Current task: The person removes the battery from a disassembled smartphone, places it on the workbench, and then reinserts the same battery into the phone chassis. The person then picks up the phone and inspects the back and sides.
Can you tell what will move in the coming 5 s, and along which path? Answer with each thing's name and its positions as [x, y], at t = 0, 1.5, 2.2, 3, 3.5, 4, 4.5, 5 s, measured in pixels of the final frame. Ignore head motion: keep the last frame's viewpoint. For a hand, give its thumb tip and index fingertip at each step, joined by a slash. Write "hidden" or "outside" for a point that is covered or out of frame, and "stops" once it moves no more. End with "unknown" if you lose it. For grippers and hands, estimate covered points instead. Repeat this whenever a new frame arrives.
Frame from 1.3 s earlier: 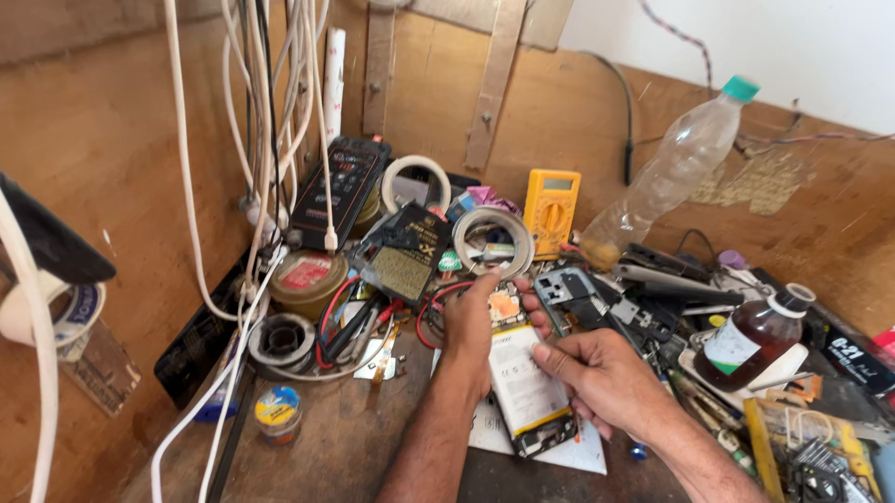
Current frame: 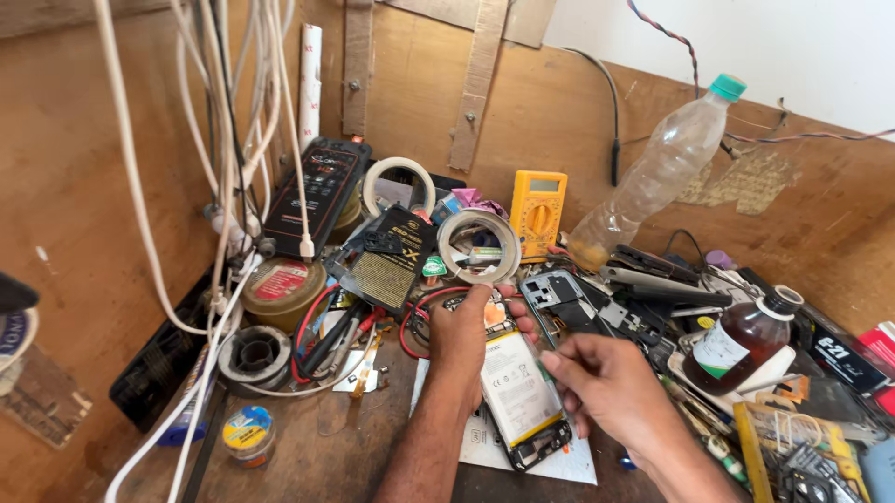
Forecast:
opened smartphone chassis: [517, 381] [506, 377] [504, 384] [515, 380] [516, 386] [512, 388] [535, 385] [525, 418]
white phone battery with yellow edges: [520, 388] [517, 385] [516, 393] [526, 388] [531, 396] [541, 394] [552, 385] [547, 425]
left hand: [491, 281]/[507, 291] [484, 289]/[490, 291] [481, 290]/[485, 289] [492, 284]/[499, 291] [495, 289]/[499, 293] [491, 289]/[492, 293] [510, 284]/[497, 275] [478, 287]/[499, 307]
right hand: [545, 355]/[546, 374] [542, 349]/[547, 355] [545, 357]/[547, 360] [556, 354]/[559, 358] [562, 361]/[569, 365] [584, 357]/[579, 353] [600, 346]/[602, 366] [606, 406]/[592, 388]

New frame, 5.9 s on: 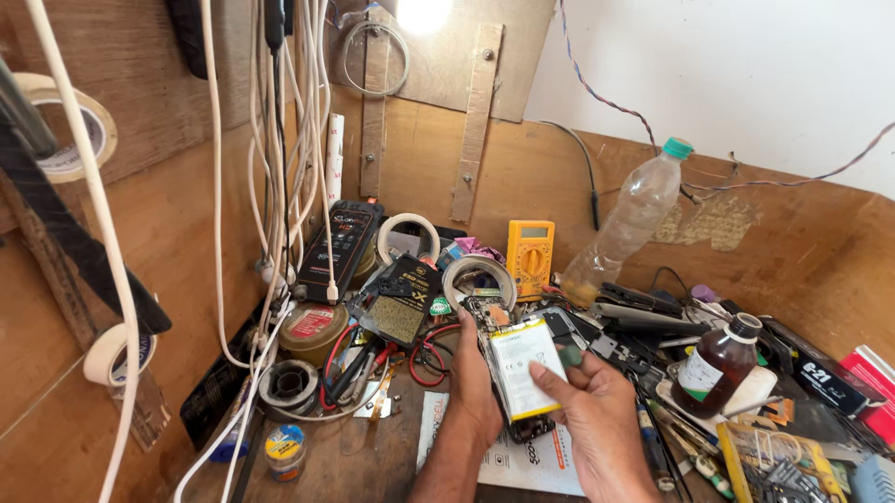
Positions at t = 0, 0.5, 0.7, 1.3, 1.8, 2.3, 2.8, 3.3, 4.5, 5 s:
opened smartphone chassis: [510, 370] [499, 363] [490, 362] [495, 368] [545, 376] [554, 435] [539, 430] [534, 408] [584, 472] [584, 472]
white phone battery with yellow edges: [530, 369] [520, 364] [515, 363] [595, 363] [640, 395] [652, 413] [651, 419] [644, 413] [622, 404] [659, 411]
left hand: [460, 311]/[510, 310] [452, 308]/[493, 310] [446, 311]/[493, 314] [431, 320]/[505, 311] [481, 319]/[550, 313] [516, 343]/[549, 357] [508, 362]/[510, 345] [519, 344]/[499, 344] [616, 377]/[614, 385] [614, 382]/[607, 381]
right hand: [534, 369]/[535, 357] [512, 358]/[518, 357] [505, 359]/[514, 358] [605, 367]/[598, 361] [655, 400]/[652, 387] [675, 415]/[667, 404] [676, 418]/[666, 409] [669, 413]/[661, 406] [671, 424]/[651, 425] [721, 437]/[706, 429]

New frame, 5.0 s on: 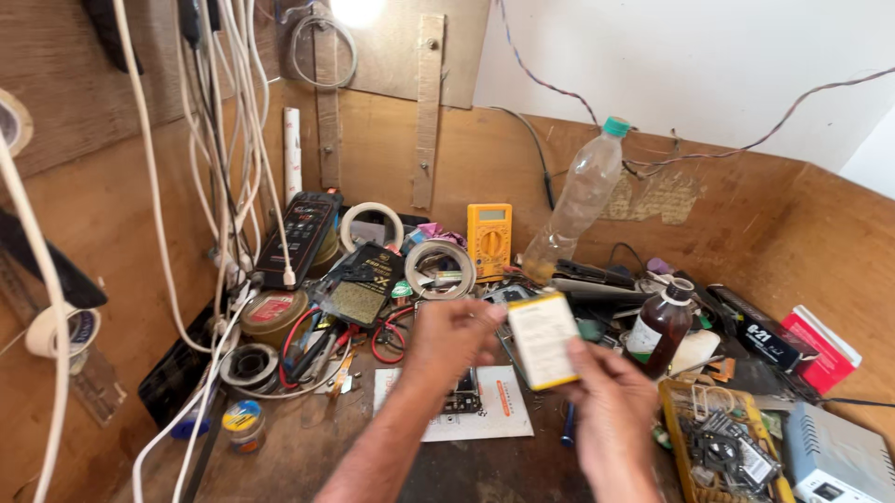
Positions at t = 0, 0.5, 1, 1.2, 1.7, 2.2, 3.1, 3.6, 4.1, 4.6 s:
opened smartphone chassis: [463, 388] [463, 388] [435, 358] [431, 356] [421, 341] [441, 287] [441, 286] [438, 286] [441, 296] [445, 287]
white phone battery with yellow edges: [545, 341] [586, 382] [592, 382] [581, 383] [577, 368] [572, 354] stops
left hand: [492, 312]/[493, 314] [402, 324]/[392, 327] [410, 351]/[395, 332] [404, 349]/[388, 325] [405, 331]/[407, 322] [421, 290]/[423, 279] [422, 287]/[424, 274] [433, 288]/[423, 267] [431, 298]/[433, 280] [430, 291]/[435, 272]
right hand: [578, 351]/[573, 348] [612, 370]/[612, 372] [609, 383]/[629, 378] [599, 386]/[621, 377] [520, 346]/[524, 333] [462, 295]/[465, 288] [466, 294]/[467, 287] [465, 288]/[464, 284] [472, 301]/[469, 301] [480, 295]/[475, 295]

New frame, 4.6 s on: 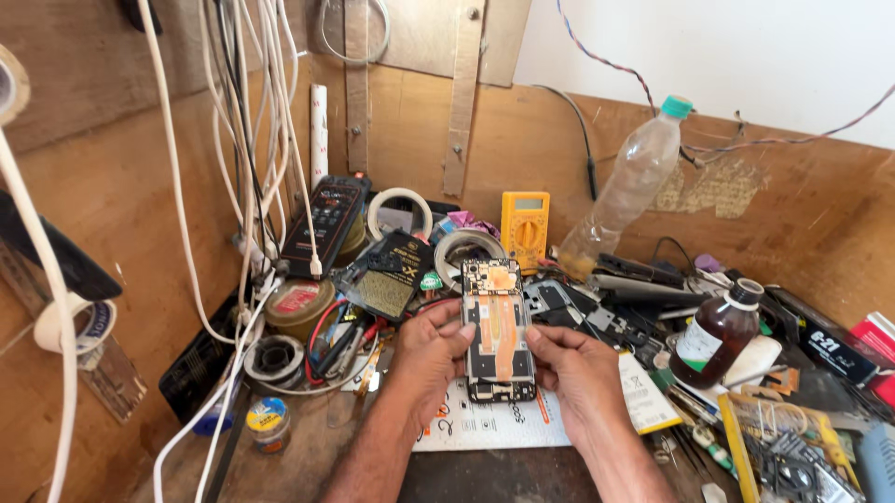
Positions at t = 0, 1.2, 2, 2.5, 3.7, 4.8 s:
opened smartphone chassis: [496, 330] [481, 337] [461, 322] [431, 354] [414, 358] [414, 363]
left hand: [475, 328]/[480, 305] [439, 305]/[463, 298] [413, 292]/[453, 291] [357, 290]/[423, 295] [365, 297]/[417, 297] [365, 300]/[416, 299]
right hand: [532, 334]/[525, 332] [516, 333]/[510, 330] [439, 326]/[451, 327] [421, 367]/[431, 368] [415, 373]/[420, 377] [414, 373]/[421, 381]

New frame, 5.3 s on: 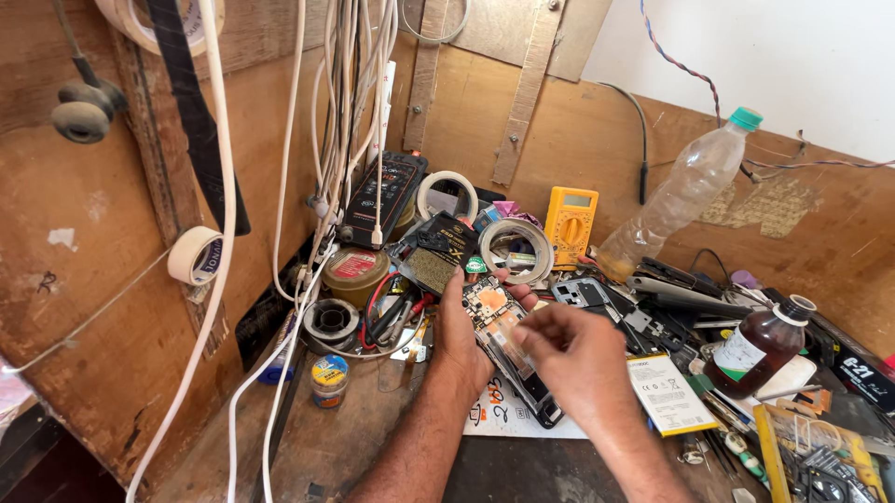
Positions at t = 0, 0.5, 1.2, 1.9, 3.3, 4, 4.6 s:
right hand: [522, 335]/[527, 335] [509, 316]/[507, 315] [506, 312]/[504, 309] [501, 307]/[504, 313] [522, 311]/[518, 305] [510, 336]/[506, 308] [510, 330]/[504, 293]

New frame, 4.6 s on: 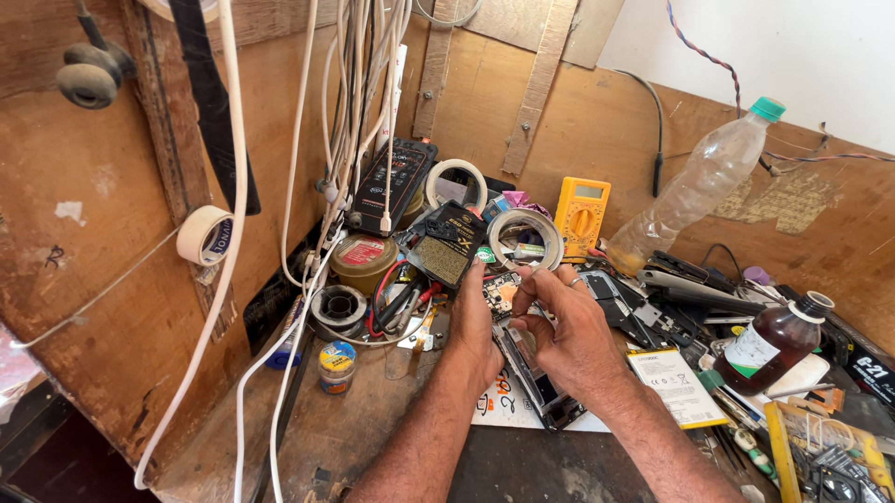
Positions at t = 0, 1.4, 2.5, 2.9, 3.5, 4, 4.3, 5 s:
opened smartphone chassis: [526, 352] [571, 322] [568, 311] [573, 314] [574, 316] [585, 312] [600, 313] [598, 305]
left hand: [472, 262]/[507, 262] [570, 314]/[554, 273] [590, 322]/[589, 310] [589, 324]/[594, 309] [591, 328]/[596, 314] [601, 325]/[599, 291] [619, 336]/[613, 293] [620, 316]/[610, 282]
right hand: [517, 322]/[513, 285] [583, 351]/[587, 364] [579, 340]/[576, 346] [582, 335]/[578, 341] [582, 333]/[593, 341] [623, 323]/[620, 332] [620, 297]/[609, 307] [598, 286]/[593, 295]

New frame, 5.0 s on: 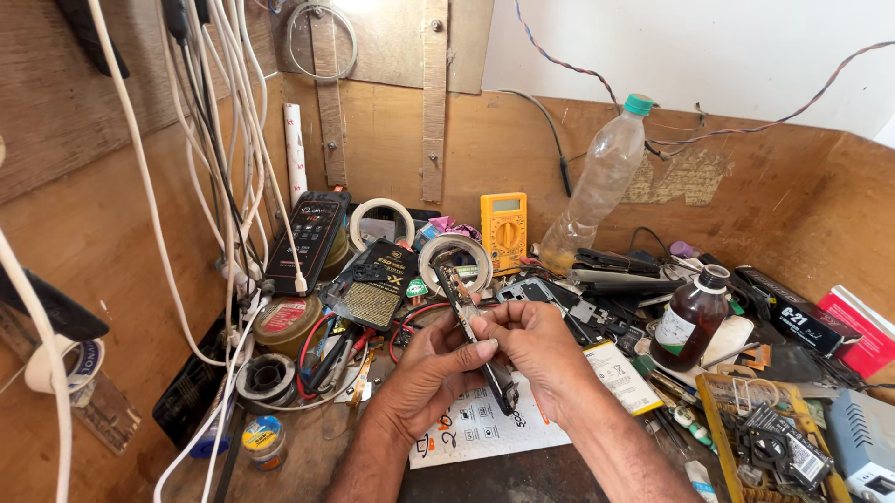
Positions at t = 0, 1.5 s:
left hand: [486, 347]/[487, 313] [473, 334]/[472, 298]

